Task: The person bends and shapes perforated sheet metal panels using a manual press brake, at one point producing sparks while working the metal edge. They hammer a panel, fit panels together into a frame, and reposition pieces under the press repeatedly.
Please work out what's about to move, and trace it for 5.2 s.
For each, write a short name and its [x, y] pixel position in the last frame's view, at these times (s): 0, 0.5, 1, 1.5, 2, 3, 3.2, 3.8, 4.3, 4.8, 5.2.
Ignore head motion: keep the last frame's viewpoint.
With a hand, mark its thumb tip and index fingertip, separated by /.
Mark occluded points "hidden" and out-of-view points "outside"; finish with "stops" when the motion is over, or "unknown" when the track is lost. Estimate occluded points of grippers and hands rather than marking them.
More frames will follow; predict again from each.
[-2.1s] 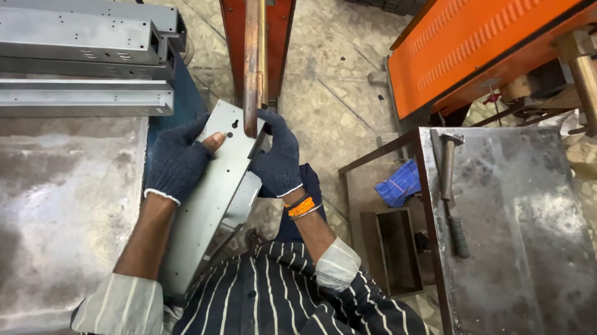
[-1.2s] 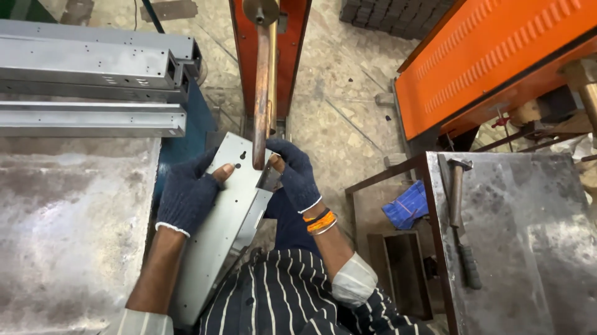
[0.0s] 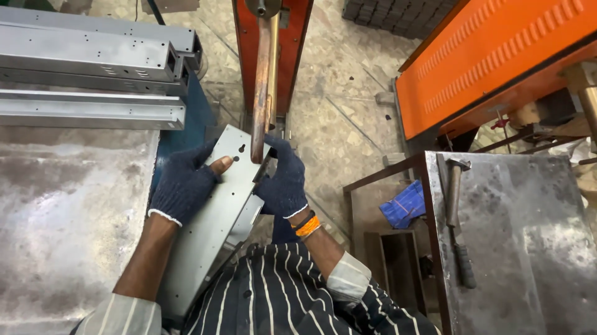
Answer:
grey sheet metal frame: [215, 221] [215, 217] [218, 205] [183, 207] [185, 207] [219, 244] [217, 250] [258, 278] [297, 252] [322, 224] [325, 214]
hammer: [454, 190] [454, 190] [454, 190] [454, 190] [454, 190] [454, 190] [454, 190] [454, 190] [458, 183] [456, 182] [458, 173]
left hand: [231, 160]/[223, 149] [230, 159]/[222, 140] [232, 148]/[229, 126] [222, 148]/[211, 130] [225, 151]/[212, 135] [231, 180]/[226, 179] [227, 188]/[219, 195] [296, 227]/[296, 217] [323, 190]/[315, 196] [332, 168]/[325, 164] [331, 153]/[321, 154]
right hand: [249, 171]/[266, 138] [256, 173]/[266, 137] [255, 163]/[269, 128] [257, 185]/[263, 140] [254, 195]/[265, 144] [296, 198]/[291, 181] [296, 212]/[292, 204] [311, 221]/[306, 216] [433, 205]/[452, 198] [431, 203]/[450, 198] [445, 187]/[439, 200]

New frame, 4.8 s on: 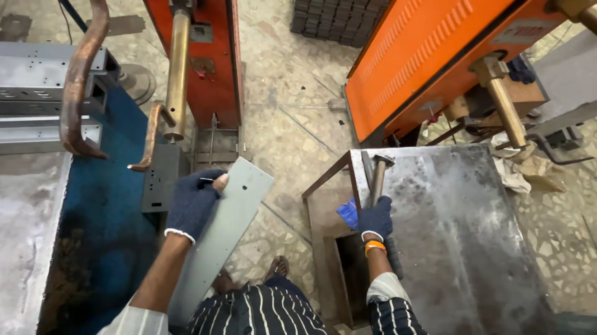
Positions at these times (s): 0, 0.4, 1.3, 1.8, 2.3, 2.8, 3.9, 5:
hammer: [379, 181] [385, 172] [288, 222] [274, 225] [268, 229] [271, 235] [265, 243] [275, 224]
small flat metal strip: [207, 180] [206, 168] [203, 168] [190, 173] [191, 175] [189, 182] [185, 185] [189, 188]
left hand: [225, 178]/[223, 175] [222, 163]/[219, 165] [222, 160]/[223, 165] [208, 165]/[212, 170] [211, 169]/[213, 175] [209, 178]/[208, 175] [206, 179]/[204, 177] [210, 182]/[208, 180]
right hand: [360, 204]/[378, 198] [376, 187]/[373, 200] [290, 196]/[279, 197] [283, 197]/[271, 197] [281, 199]/[268, 198] [282, 202]/[271, 200] [278, 203]/[268, 211] [270, 202]/[285, 188]

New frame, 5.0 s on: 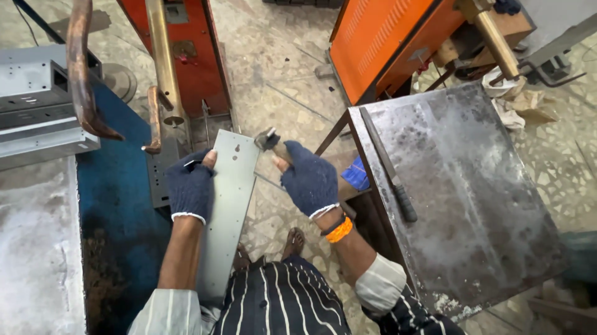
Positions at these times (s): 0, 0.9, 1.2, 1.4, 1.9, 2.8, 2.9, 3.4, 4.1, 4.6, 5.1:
grey sheet metal frame: [226, 214] [223, 219] [224, 219] [225, 219] [224, 221] [219, 227] [220, 222] [288, 228] [369, 224] [496, 192] [529, 171]
hammer: [287, 163] [292, 191] [285, 195] [275, 201] [347, 150] [374, 128] stops
small flat metal strip: [194, 163] [193, 168] [193, 168] [195, 169] [191, 176] [247, 180] [253, 180] [250, 159] [246, 130] [302, 155] [325, 170]
left hand: [213, 154]/[211, 153] [212, 159]/[210, 158] [212, 160]/[211, 159] [214, 160]/[213, 158] [211, 166]/[209, 165] [270, 189]/[266, 191] [276, 189]/[272, 191] [256, 130]/[263, 133] [262, 117]/[271, 111] [319, 149]/[324, 154] [334, 156]/[338, 177]
right hand: [276, 160]/[287, 145] [300, 168]/[288, 176] [293, 172]/[281, 181] [284, 171]/[276, 183] [345, 142]/[344, 141] [303, 213]/[299, 204] [314, 223]/[311, 215] [305, 248]/[330, 240] [360, 212]/[387, 211] [467, 174]/[498, 170] [501, 139]/[528, 138]

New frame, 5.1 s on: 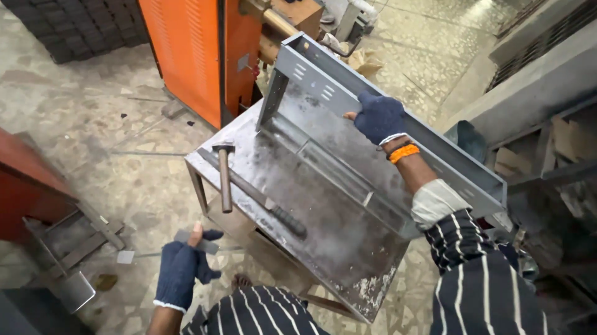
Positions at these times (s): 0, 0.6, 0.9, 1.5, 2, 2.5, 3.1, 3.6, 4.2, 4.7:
grey sheet metal frame: [368, 149] [379, 119] [382, 117] [373, 120] stops
hammer: [225, 175] [225, 175] [225, 175] [225, 175] [226, 168] [242, 178] stops
long flat file with dark handle: [254, 194] [254, 194] [254, 194] [254, 194] [254, 194] [249, 186] [196, 246] outside outside outside
small flat metal strip: [197, 242] [205, 240] [213, 239] [212, 240] [168, 280] [148, 289] [133, 301] outside hidden hidden
left hand: [197, 224]/[218, 237] [211, 227]/[223, 243] [219, 225]/[231, 243] [216, 225]/[228, 248] [170, 264]/[188, 281] [152, 273]/[172, 291] [134, 283]/[157, 304] outside outside outside
right hand: [344, 116]/[363, 105] [357, 93]/[374, 85] [361, 91]/[378, 82] [222, 186]/[238, 179] [227, 184]/[238, 186] [275, 199]/[281, 197] [214, 252]/[218, 259] outside outside outside

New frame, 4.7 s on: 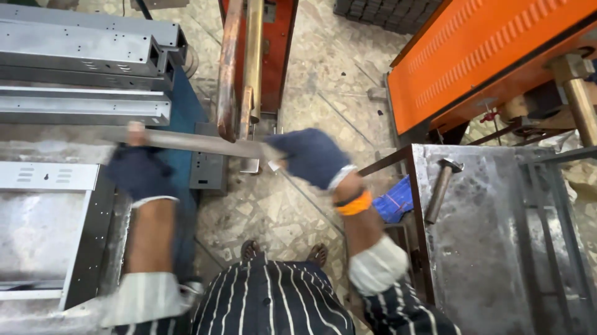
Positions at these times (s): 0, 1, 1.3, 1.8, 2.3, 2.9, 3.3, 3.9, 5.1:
grey sheet metal frame: [47, 233] [47, 233] [47, 233] [47, 233] [47, 233] [47, 233] [47, 233] [67, 229] [439, 264]
long flat file with dark handle: [205, 144] [167, 118] [220, 125] [382, 163] [426, 194] [444, 213] stops
small flat metal strip: hidden hidden hidden hidden [300, 191] [241, 184] hidden hidden [342, 217]
left hand: [131, 121]/[146, 146] [137, 98]/[141, 114] [145, 105]/[147, 122] [229, 166]/[230, 165] [310, 188]/[313, 191] [252, 182]/[259, 184] [166, 182]/[176, 199] [121, 217]/[107, 222] [351, 199]/[347, 222]
right hand: [276, 162]/[265, 139] [259, 144]/[248, 126] [300, 150]/[294, 128] [377, 202]/[384, 193] [418, 221]/[421, 212] [407, 196]/[412, 192] [248, 196]/[243, 185] [239, 210]/[234, 201] [356, 191]/[337, 177]

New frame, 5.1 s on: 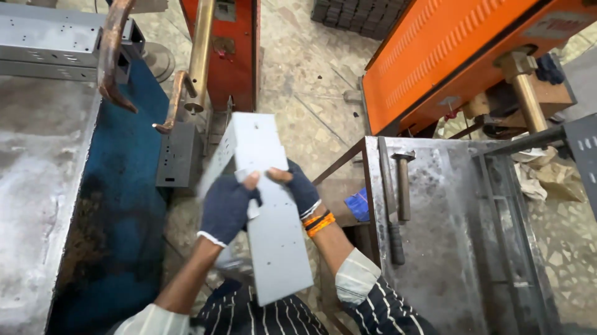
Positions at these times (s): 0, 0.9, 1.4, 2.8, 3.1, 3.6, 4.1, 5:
grey sheet metal frame: [261, 209] [158, 247] [45, 190] outside outside outside outside outside
small flat metal strip: [249, 194] [197, 237] [183, 219] [116, 143] [132, 143] [137, 132] [137, 124] [147, 116]
left hand: [255, 174]/[258, 200] [193, 212]/[212, 230] [187, 195]/[200, 219] [129, 131]/[127, 120] [138, 130]/[144, 115] [152, 127]/[150, 118] [150, 131]/[128, 88] [157, 120]/[151, 94]
right hand: [272, 171]/[260, 160] [214, 175]/[207, 163] [186, 149]/[209, 112] [175, 188]/[181, 120] [176, 188]/[182, 120] [177, 187]/[181, 121] [177, 190]/[183, 122] [165, 179]/[177, 119]

